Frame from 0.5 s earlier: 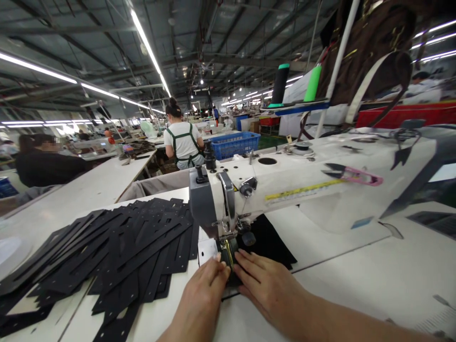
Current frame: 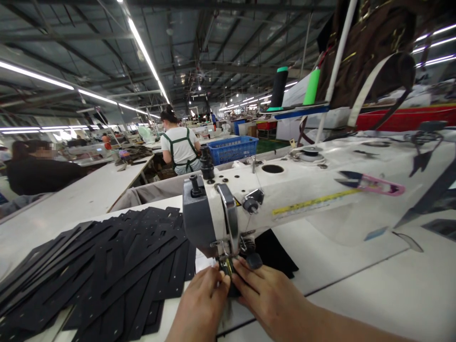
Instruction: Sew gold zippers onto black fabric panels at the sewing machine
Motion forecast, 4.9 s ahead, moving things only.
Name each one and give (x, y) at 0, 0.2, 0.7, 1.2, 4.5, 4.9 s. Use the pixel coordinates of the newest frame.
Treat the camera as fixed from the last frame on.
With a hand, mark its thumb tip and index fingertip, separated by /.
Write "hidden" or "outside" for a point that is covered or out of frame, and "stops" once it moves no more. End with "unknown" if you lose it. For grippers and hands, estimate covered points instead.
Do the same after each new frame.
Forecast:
black fabric panel with gold zipper and trim: (269, 255) (266, 253) (263, 251) (263, 248) (295, 320) (297, 310)
left hand: (224, 289)/(232, 281) (222, 290)/(231, 282) (222, 288)/(229, 284) (224, 279)/(227, 279) (223, 303)/(232, 295) (219, 290)/(230, 284)
right hand: (239, 288)/(230, 278) (237, 285)/(229, 274) (238, 279)/(230, 271) (236, 272)/(229, 268) (261, 253)/(266, 261) (240, 285)/(229, 268)

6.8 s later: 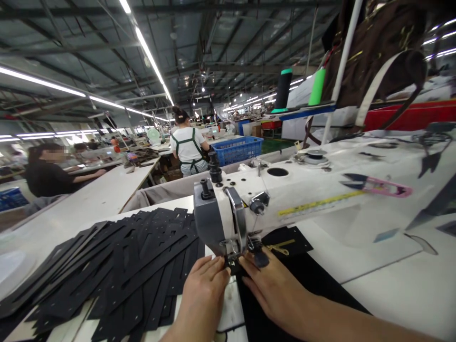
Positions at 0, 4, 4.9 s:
left hand: (225, 275)/(234, 275) outside outside
right hand: (249, 275)/(233, 259) (329, 267)/(317, 269) (434, 316)/(400, 302)

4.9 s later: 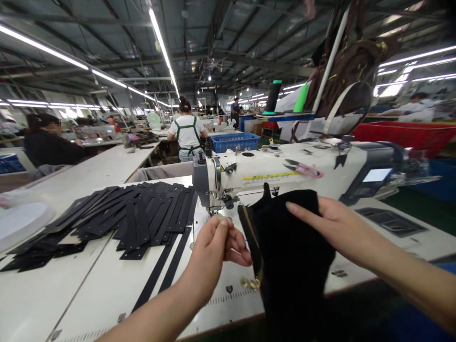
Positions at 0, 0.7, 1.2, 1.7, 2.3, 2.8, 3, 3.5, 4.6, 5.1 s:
black fabric panel with gold zipper: (291, 261) (257, 281) (252, 278) (252, 293) (256, 274) (255, 264) (255, 266) (255, 270) (248, 264) (245, 262)
black slotted zipper trim strip: (164, 266) (164, 266) (164, 266) (164, 266) (164, 266) (164, 266) (164, 266) (164, 266) (164, 266) (175, 284)
left hand: (232, 221)/(234, 232) (221, 254)/(216, 266) (241, 273)/(239, 278) (214, 336)/(213, 303) (230, 312)/(222, 252) (227, 298)/(222, 238) (230, 302)/(220, 237) (230, 312)/(219, 240) (200, 315)/(200, 275) outside/(178, 316)
right hand: (284, 206)/(284, 213) (246, 228)/(240, 231) (239, 253)/(233, 248) (201, 240)/(209, 245) (253, 222)/(263, 225) (251, 242)/(248, 246) (267, 259)/(270, 267) (237, 337)/(220, 298) (222, 264)/(215, 236) unknown

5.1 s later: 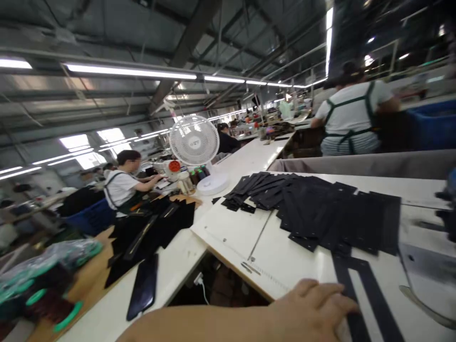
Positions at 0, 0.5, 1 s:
black slotted zipper trim strip: (367, 304) (368, 334) outside
left hand: outside (364, 338)/(381, 325) outside

